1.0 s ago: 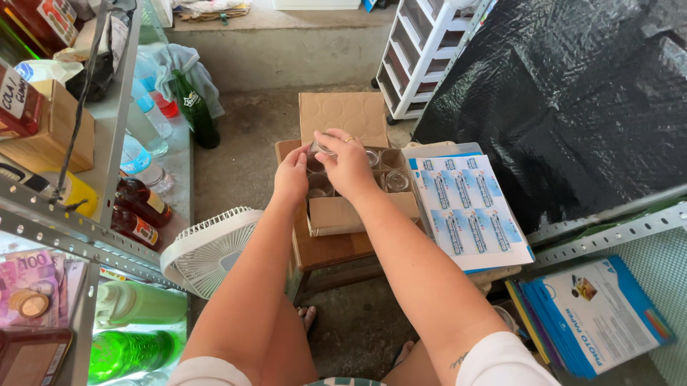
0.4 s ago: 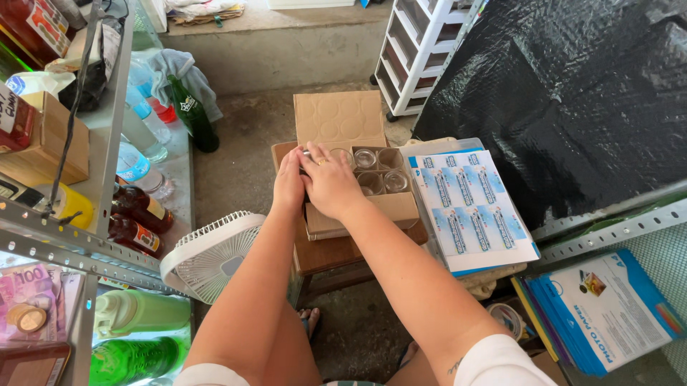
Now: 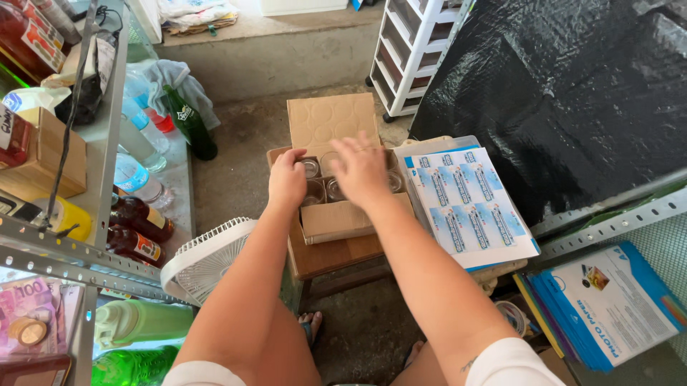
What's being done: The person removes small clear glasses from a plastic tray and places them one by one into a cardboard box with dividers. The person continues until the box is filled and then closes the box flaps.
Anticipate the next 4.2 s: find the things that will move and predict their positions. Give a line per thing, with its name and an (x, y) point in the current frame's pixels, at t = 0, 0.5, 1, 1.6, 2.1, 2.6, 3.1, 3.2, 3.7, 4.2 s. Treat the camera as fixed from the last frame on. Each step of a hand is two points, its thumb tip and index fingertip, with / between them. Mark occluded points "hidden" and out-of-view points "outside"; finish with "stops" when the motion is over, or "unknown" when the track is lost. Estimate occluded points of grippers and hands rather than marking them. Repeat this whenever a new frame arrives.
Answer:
cardboard box with dividers: (349, 191) (350, 190) (349, 188) (345, 185) (355, 196) (349, 193) (355, 204) (359, 208) (362, 213) (365, 224)
left hand: (297, 164)/(305, 153) (341, 157)/(346, 156) (337, 147)/(331, 135) (306, 126)/(304, 124) (307, 170)/(311, 156) (314, 184)/(301, 164) (319, 197)/(292, 187) (319, 200)/(294, 190) (328, 202)/(308, 194) (345, 222)/(309, 202)
right hand: (332, 162)/(330, 143) (356, 162)/(349, 151) (346, 168)/(344, 153) (354, 162)/(347, 146) (436, 149)/(412, 146) (391, 178)/(402, 164) (396, 190)/(407, 184) (400, 196)/(410, 191) (406, 206)/(413, 204) (409, 216)/(418, 211)

